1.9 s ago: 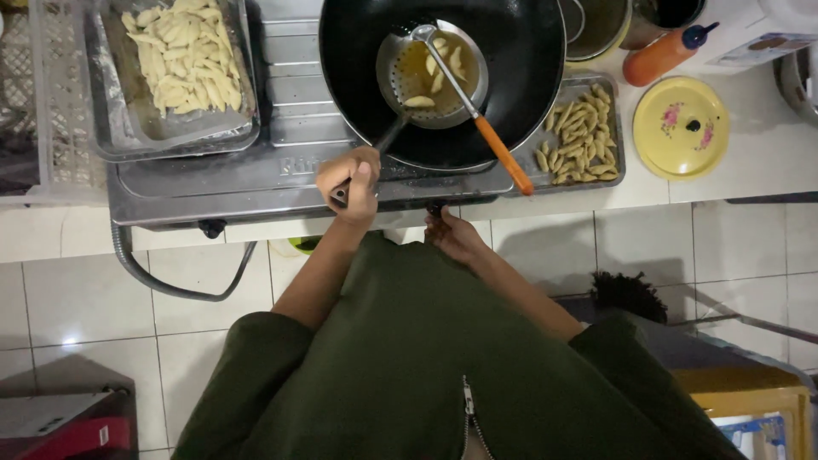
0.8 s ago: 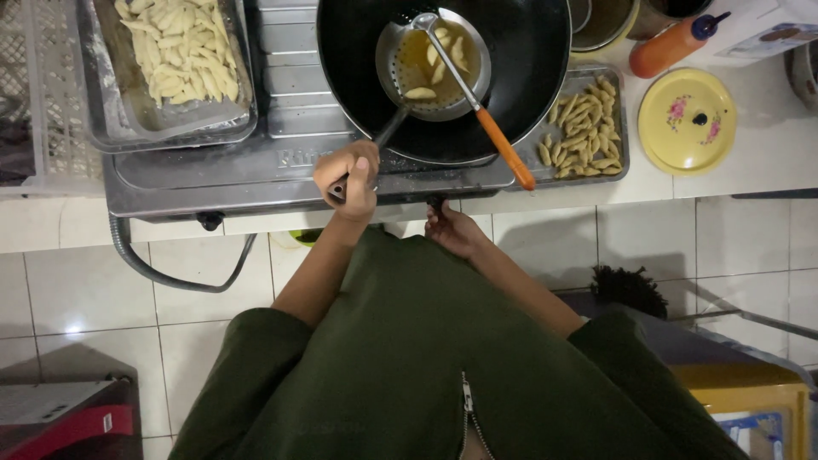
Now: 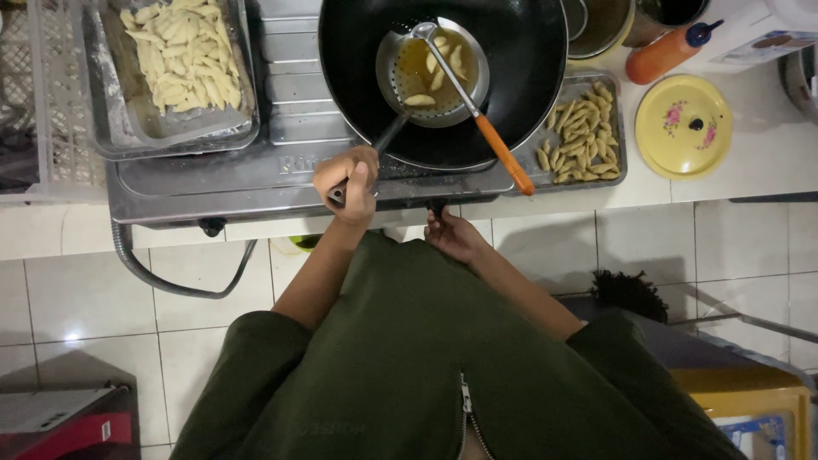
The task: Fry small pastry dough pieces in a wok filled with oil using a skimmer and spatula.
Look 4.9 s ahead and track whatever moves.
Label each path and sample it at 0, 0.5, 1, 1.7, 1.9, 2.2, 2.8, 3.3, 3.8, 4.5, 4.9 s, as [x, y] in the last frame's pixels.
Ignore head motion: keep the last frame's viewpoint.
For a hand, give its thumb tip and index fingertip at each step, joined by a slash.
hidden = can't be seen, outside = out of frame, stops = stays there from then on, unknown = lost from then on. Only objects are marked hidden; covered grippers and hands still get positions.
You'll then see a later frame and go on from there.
metal spatula with orange handle: [469, 103] [469, 103] [469, 103] [469, 103] [469, 103] [472, 111] [488, 78] [509, 116] [495, 123] [518, 107] [515, 102]
small batch of pastry dough pieces: [441, 65] [441, 65] [441, 65] [441, 65] [441, 65] [441, 65] [441, 65] [432, 72] [416, 90] [411, 82] [411, 83]
right hand: [446, 206]/[432, 211] [445, 205]/[432, 211] [446, 206]/[430, 212] [441, 226]/[452, 251] [511, 216]/[535, 230] [499, 185]/[541, 172] [524, 136]/[544, 126] [569, 163]/[572, 174] [557, 167]/[560, 183] [566, 160]/[567, 172] [562, 155]/[565, 169]

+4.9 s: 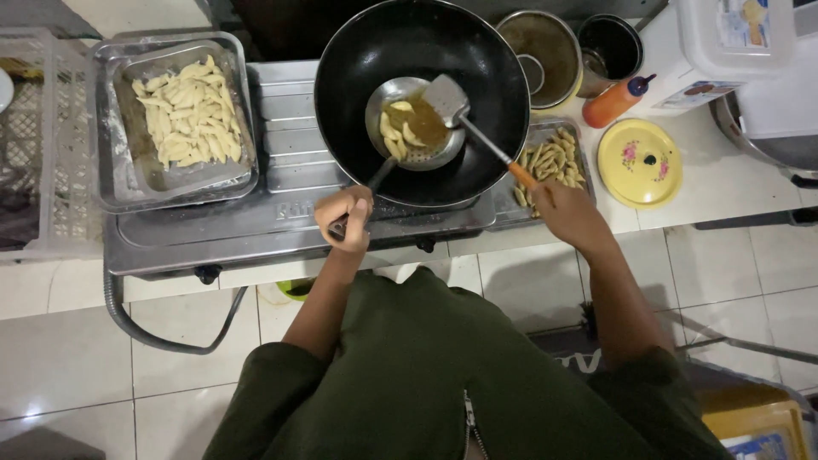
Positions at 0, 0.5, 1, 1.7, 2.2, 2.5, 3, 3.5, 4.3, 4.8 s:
metal spatula with orange handle: [489, 144] [481, 152] [478, 154] [502, 131] [494, 132] [467, 161] [467, 156] [473, 147] [464, 167] [466, 165]
small batch of pastry dough pieces: [399, 132] [400, 133] [399, 130] [417, 112] [394, 138] stops
right hand: [534, 188]/[538, 201] [528, 195]/[534, 209] [533, 199]/[540, 213] [544, 189]/[557, 193] [540, 186]/[545, 198] [525, 201]/[533, 219] [526, 202]/[528, 215] [527, 200]/[531, 212] [521, 209]/[529, 222] [522, 210]/[526, 223]

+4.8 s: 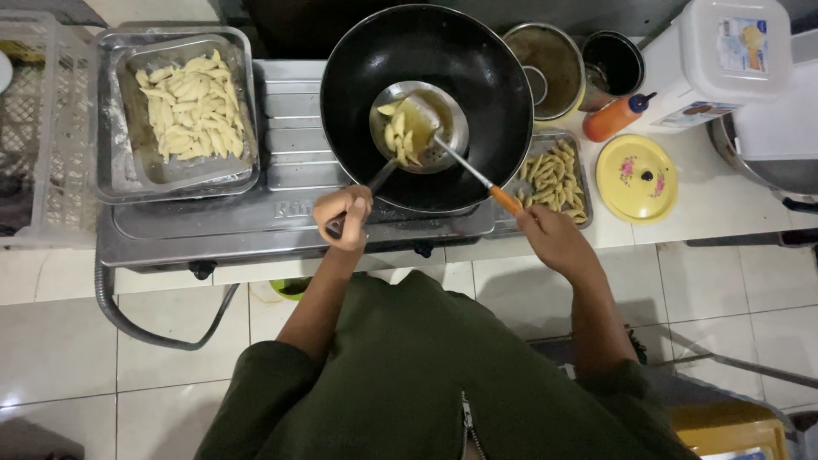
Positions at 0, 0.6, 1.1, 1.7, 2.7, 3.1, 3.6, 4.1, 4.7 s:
metal spatula with orange handle: [469, 167] [488, 148] [494, 150] [487, 149] [494, 151] [491, 151] [466, 162] [498, 155] [471, 169]
small batch of pastry dough pieces: [400, 133] [399, 134] [403, 130] [407, 132] [422, 131] [421, 131] [407, 145] stops
right hand: [522, 215]/[525, 228] [529, 204]/[536, 220] [531, 200]/[539, 209] [529, 197]/[536, 209] [526, 209]/[538, 214] [528, 209]/[539, 215] [517, 218]/[525, 226] [536, 210]/[548, 215] [517, 218]/[524, 228]

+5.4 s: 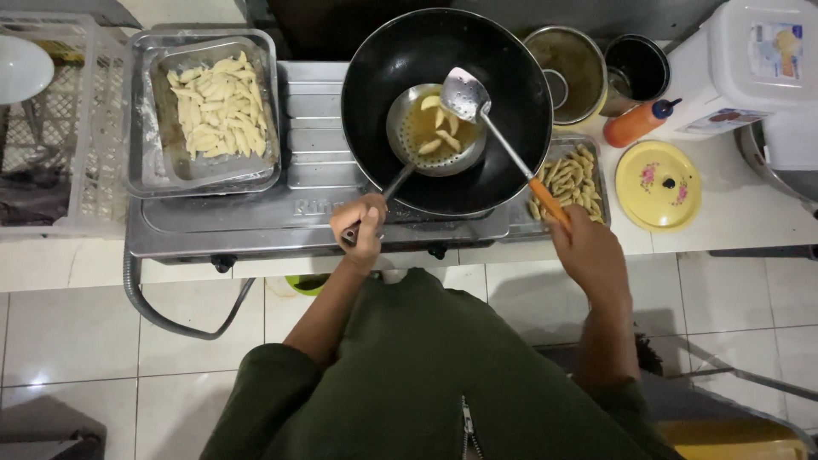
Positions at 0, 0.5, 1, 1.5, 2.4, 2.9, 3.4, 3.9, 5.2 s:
metal spatula with orange handle: [511, 151] [525, 135] [507, 151] [503, 165] [501, 155] [504, 155] [501, 161] [502, 167] [485, 165]
small batch of pastry dough pieces: [440, 125] [441, 119] [414, 138] [415, 139] [413, 138] [415, 138] [412, 142] [417, 143] [411, 142]
right hand: [551, 222]/[564, 222] [559, 205]/[571, 204] [541, 206]/[549, 216] [540, 219]/[546, 225] [535, 215]/[541, 226] [541, 211]/[548, 219] [537, 211]/[546, 226] [541, 220]/[546, 227] [533, 218]/[538, 230]

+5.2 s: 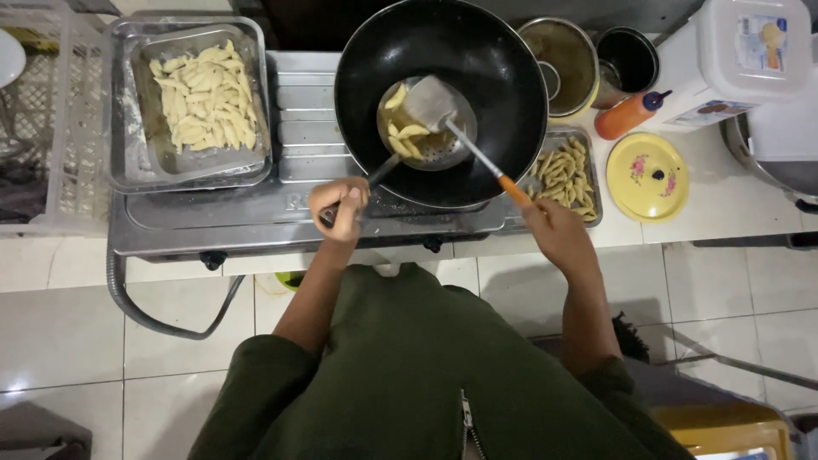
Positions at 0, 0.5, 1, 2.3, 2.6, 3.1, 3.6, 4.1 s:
metal spatula with orange handle: [478, 153] [482, 148] [490, 153] [476, 164] [493, 143] [481, 148] [484, 141] [518, 140]
right hand: [526, 207]/[530, 219] [530, 205]/[531, 212] [537, 210]/[539, 219] [525, 209]/[528, 224] [536, 203]/[539, 213] [524, 206]/[528, 218] [528, 202]/[535, 203] [561, 209]/[574, 210]

